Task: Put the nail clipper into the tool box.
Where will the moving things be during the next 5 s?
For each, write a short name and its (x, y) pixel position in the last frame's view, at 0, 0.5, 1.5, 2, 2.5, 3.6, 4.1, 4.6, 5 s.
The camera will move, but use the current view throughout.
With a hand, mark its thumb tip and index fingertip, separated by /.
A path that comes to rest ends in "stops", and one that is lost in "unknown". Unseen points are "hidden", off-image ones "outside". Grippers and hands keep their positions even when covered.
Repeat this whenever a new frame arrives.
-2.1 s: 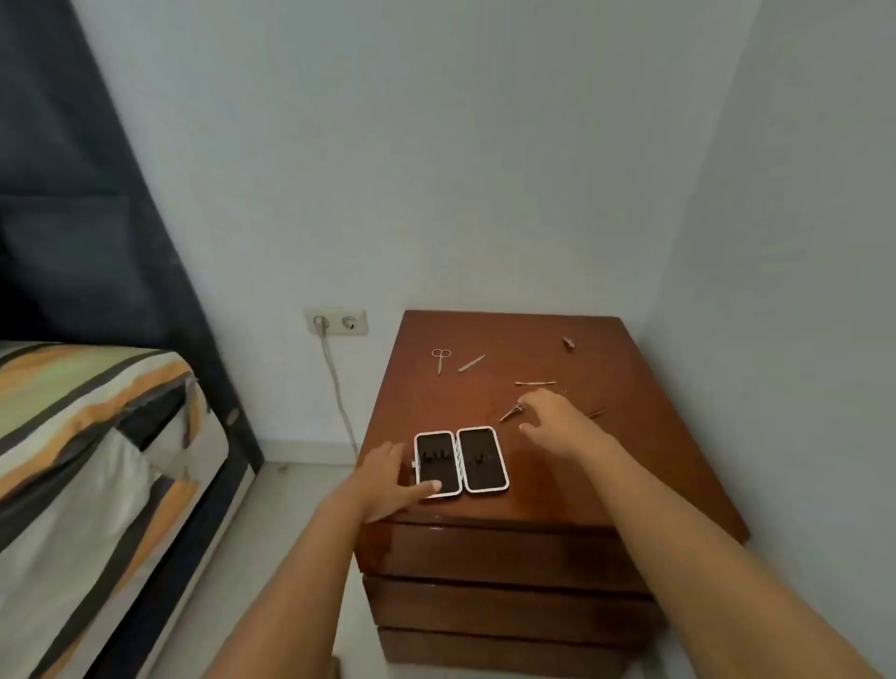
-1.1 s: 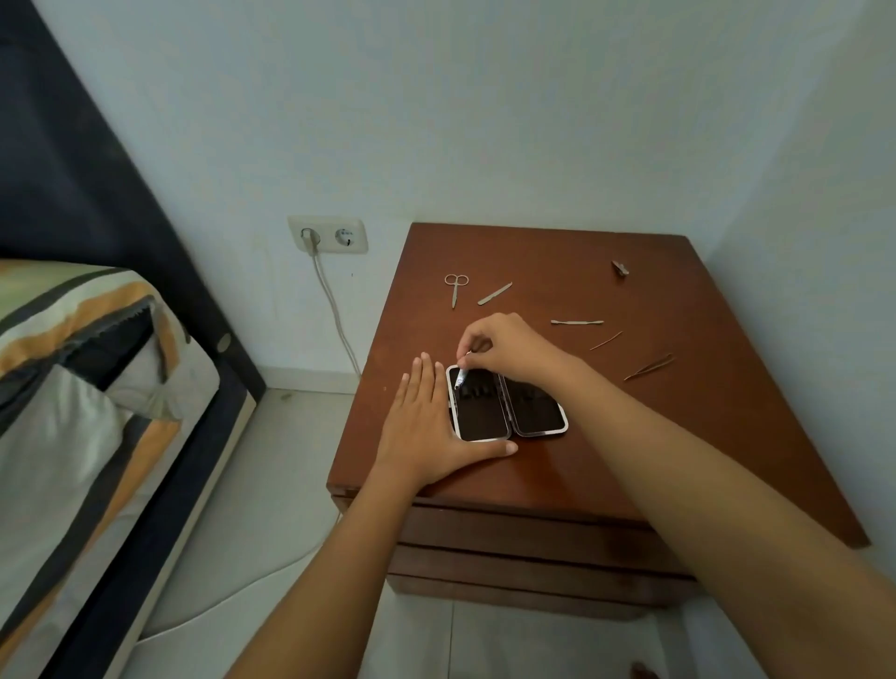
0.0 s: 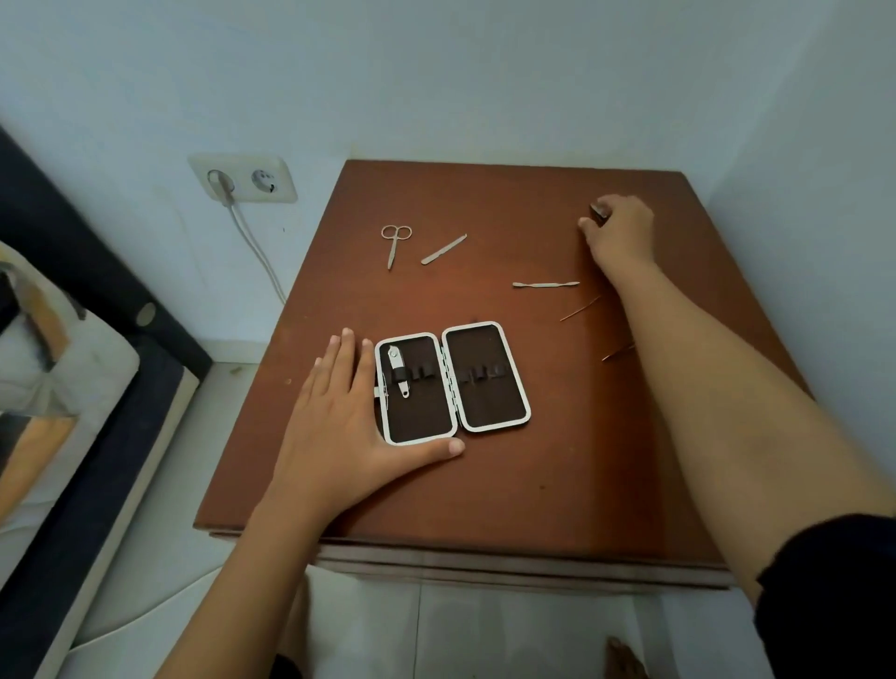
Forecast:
small slanted nail clipper: (598, 213) (521, 257) (432, 349) (424, 351) (421, 353) (431, 372) stops
small silver scissors: (395, 242) (395, 242) (395, 242) (395, 242) (395, 242) (395, 242) (388, 254) (403, 288) (404, 290)
right hand: (584, 217)/(597, 203) (522, 255)/(520, 248) (424, 320)/(434, 312) (407, 324)/(416, 321) (396, 328)/(411, 327) (408, 267)/(394, 250) (382, 287)/(378, 286) (416, 284)/(415, 276) (414, 292)/(420, 294)

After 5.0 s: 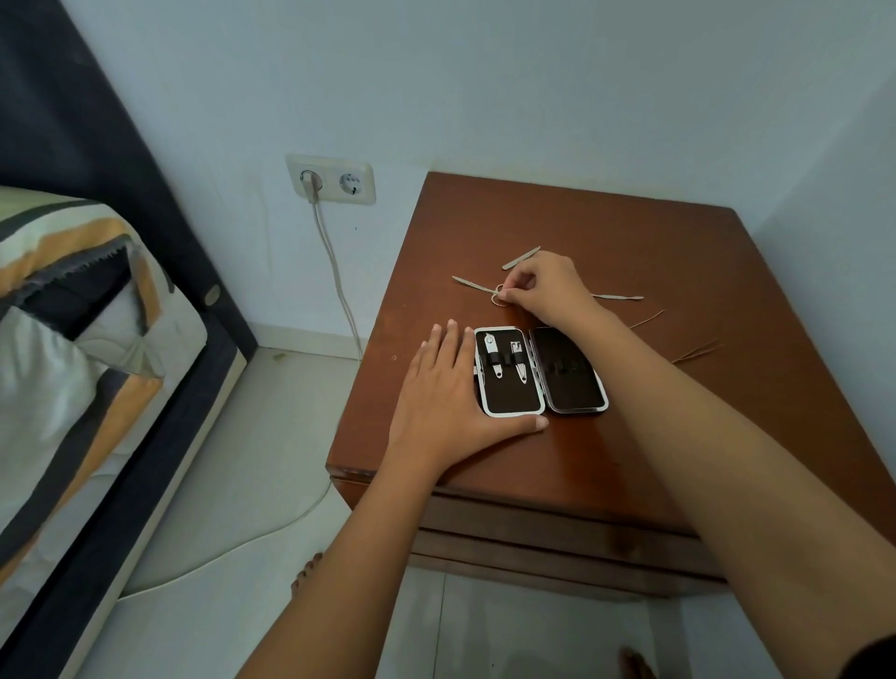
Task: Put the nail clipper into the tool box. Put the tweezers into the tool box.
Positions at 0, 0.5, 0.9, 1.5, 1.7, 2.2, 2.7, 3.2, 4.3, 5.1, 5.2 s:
small silver scissors: (486, 290) (510, 319) (535, 403) (528, 401) (528, 400) (519, 398) (516, 393) (511, 380) stops
metal tweezers: (696, 353) (696, 353) (696, 353) (696, 353) (696, 353) (696, 353) (696, 353) (696, 353) (676, 364) (571, 312) (570, 316)
left hand: (546, 417)/(471, 316) (538, 410)/(479, 323) (508, 410)/(480, 348) (503, 411)/(481, 352) (502, 410)/(480, 352) (500, 408)/(479, 352) stops
right hand: (497, 292)/(501, 295) (528, 334)/(537, 356) (548, 412)/(553, 435) (536, 414)/(563, 445) (537, 412)/(564, 448) (535, 408)/(544, 433) (530, 415)/(526, 399) (527, 408)/(519, 383) (672, 345)/(686, 341) (566, 317)/(575, 289) (563, 328)/(570, 276)

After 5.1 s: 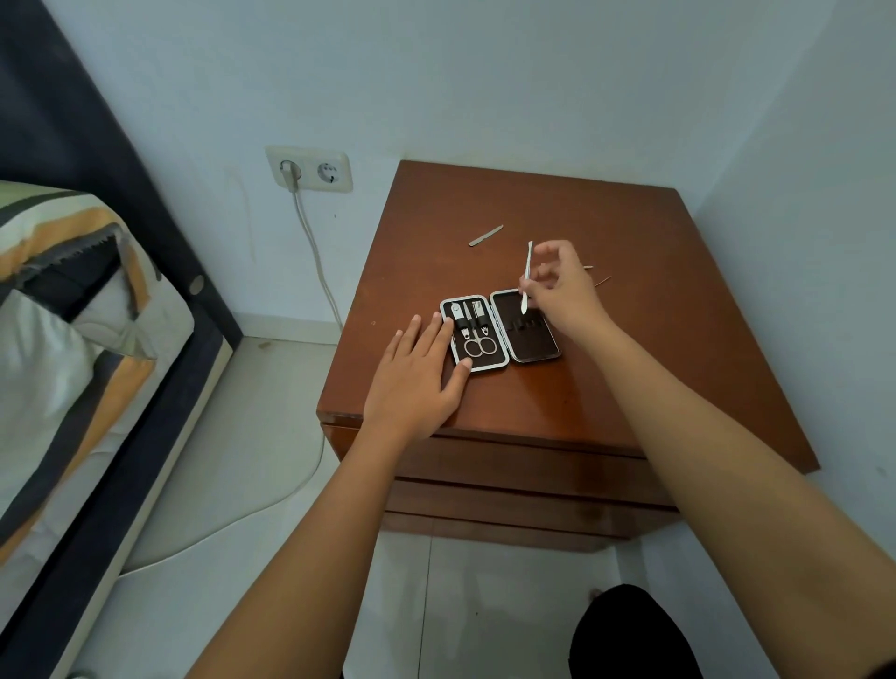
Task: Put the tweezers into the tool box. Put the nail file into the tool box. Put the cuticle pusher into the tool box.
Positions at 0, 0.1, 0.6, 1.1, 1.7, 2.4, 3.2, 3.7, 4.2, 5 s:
metal tweezers: (526, 277) (525, 281) (515, 305) (520, 313) (523, 326) stops
flat metal nail file: (486, 235) (486, 235) (486, 235) (486, 235) (476, 237) (488, 261) (528, 354) (516, 342) (512, 332) (512, 332)
double-ended metal cuticle pusher: (587, 266) (587, 266) (587, 266) (587, 266) (587, 266) (587, 266) (587, 266) (587, 266) (587, 266) (557, 277)
right hand: (523, 283)/(530, 258) (521, 293)/(526, 247) (513, 314)/(508, 274) (519, 326)/(516, 300) (463, 264)/(464, 253) (501, 268)/(508, 272) (544, 362)/(541, 362) (516, 359)/(520, 335) (543, 333)/(537, 316) (560, 300)/(555, 302)

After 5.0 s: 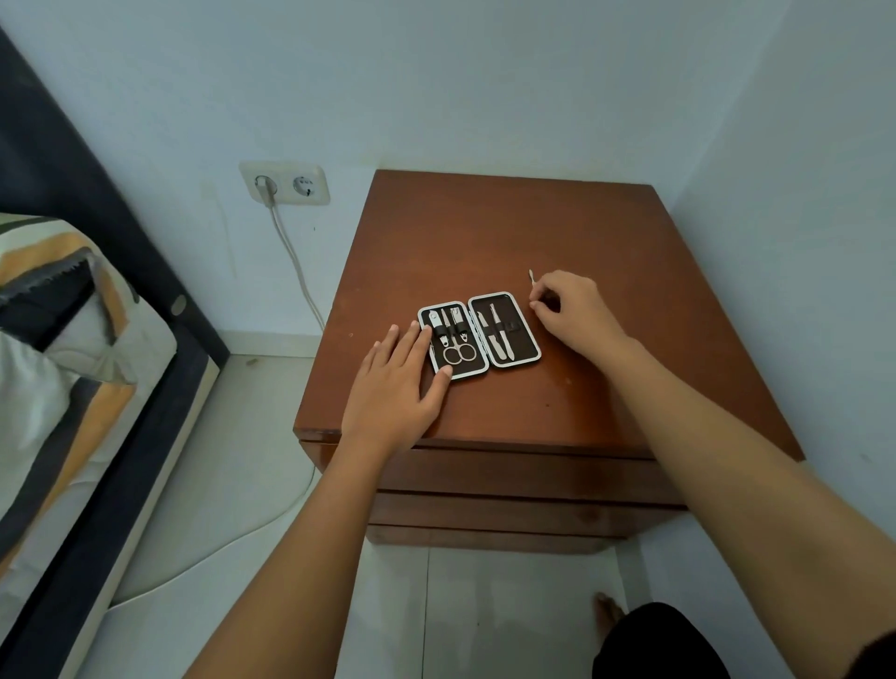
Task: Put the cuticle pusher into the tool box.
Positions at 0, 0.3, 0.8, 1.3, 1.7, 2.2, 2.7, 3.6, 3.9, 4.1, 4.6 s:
double-ended metal cuticle pusher: (532, 280) (534, 298) (539, 301) (536, 331) (527, 350) (522, 337) (515, 333) (508, 330) (509, 332) (512, 333) (511, 346)
right hand: (538, 303)/(534, 305) (555, 307)/(541, 298) (553, 309)/(557, 319) (548, 342)/(544, 340) (547, 357)/(537, 353) (527, 359)/(529, 344) (530, 361)/(529, 348) (522, 339)/(525, 351) (524, 340)/(527, 350) (529, 337)/(532, 337) (544, 344)/(540, 346)

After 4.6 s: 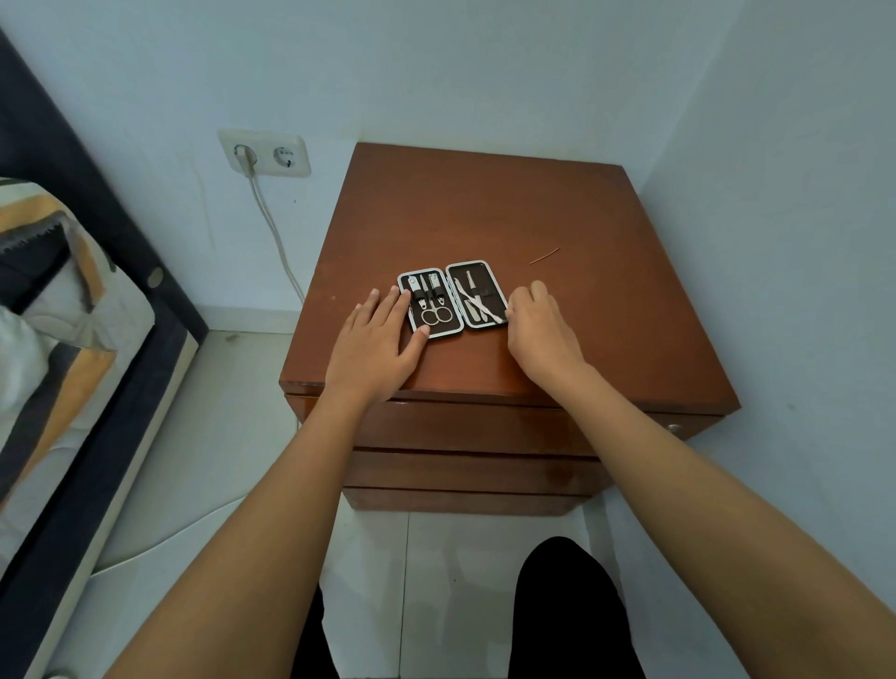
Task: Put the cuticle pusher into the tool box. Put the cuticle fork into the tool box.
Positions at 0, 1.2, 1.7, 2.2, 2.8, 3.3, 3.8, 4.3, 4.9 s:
double-ended metal cuticle pusher: (486, 309) (499, 308) (495, 306) (486, 287) (495, 281) stops
thin metal cuticle fork: (545, 255) (545, 255) (545, 255) (545, 255) (555, 251) (554, 306) (550, 302) (495, 301) (481, 288)
right hand: (516, 306)/(513, 309) (514, 314)/(508, 317) (513, 309)/(506, 315) (489, 317)/(498, 290) (518, 278)/(530, 255) (565, 313)/(565, 305) (563, 302)/(560, 312) (505, 307)/(498, 312) (490, 305)/(485, 294)

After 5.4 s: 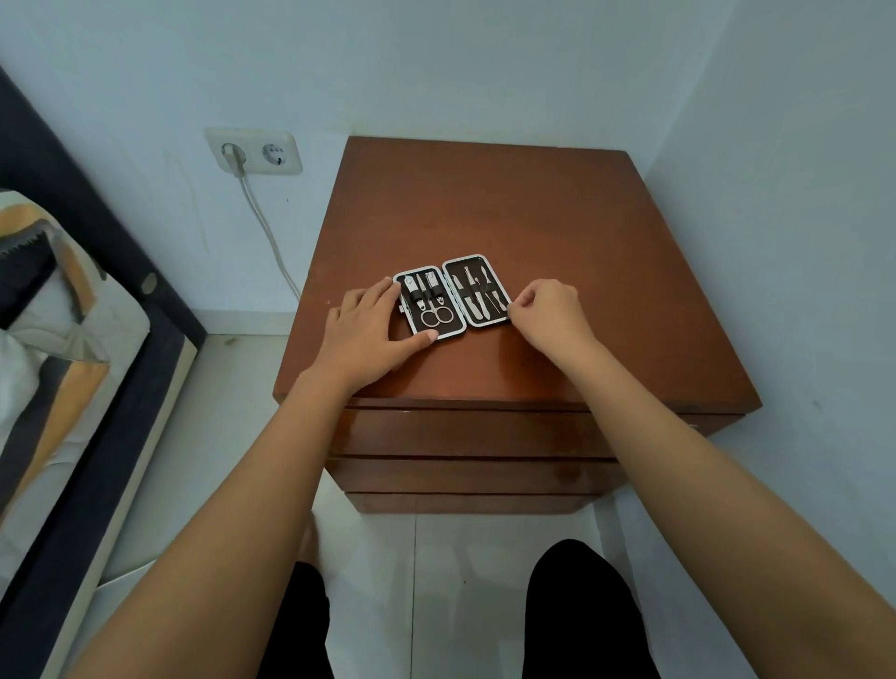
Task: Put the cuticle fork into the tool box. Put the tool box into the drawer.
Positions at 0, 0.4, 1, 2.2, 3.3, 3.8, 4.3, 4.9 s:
checkered manicure tool box: (454, 297) (473, 292) (480, 314) (489, 319) (489, 319) (479, 316) (493, 414) (500, 503)
brown wooden drawer: (497, 434) (497, 434) (497, 434) (502, 463) (520, 548) stops
left hand: (433, 327)/(401, 274) (461, 339)/(415, 279) (457, 315)/(434, 292) (276, 412)/(284, 402) (332, 463)/(293, 417) (427, 354)/(393, 303) (425, 354)/(394, 307) (425, 380)/(393, 337)
right hand: (523, 303)/(517, 316) (543, 268)/(533, 271) (509, 316)/(504, 302) (753, 432)/(745, 431) (735, 505)/(750, 456) (477, 342)/(482, 277) (479, 438)/(486, 367) (496, 532)/(495, 461)

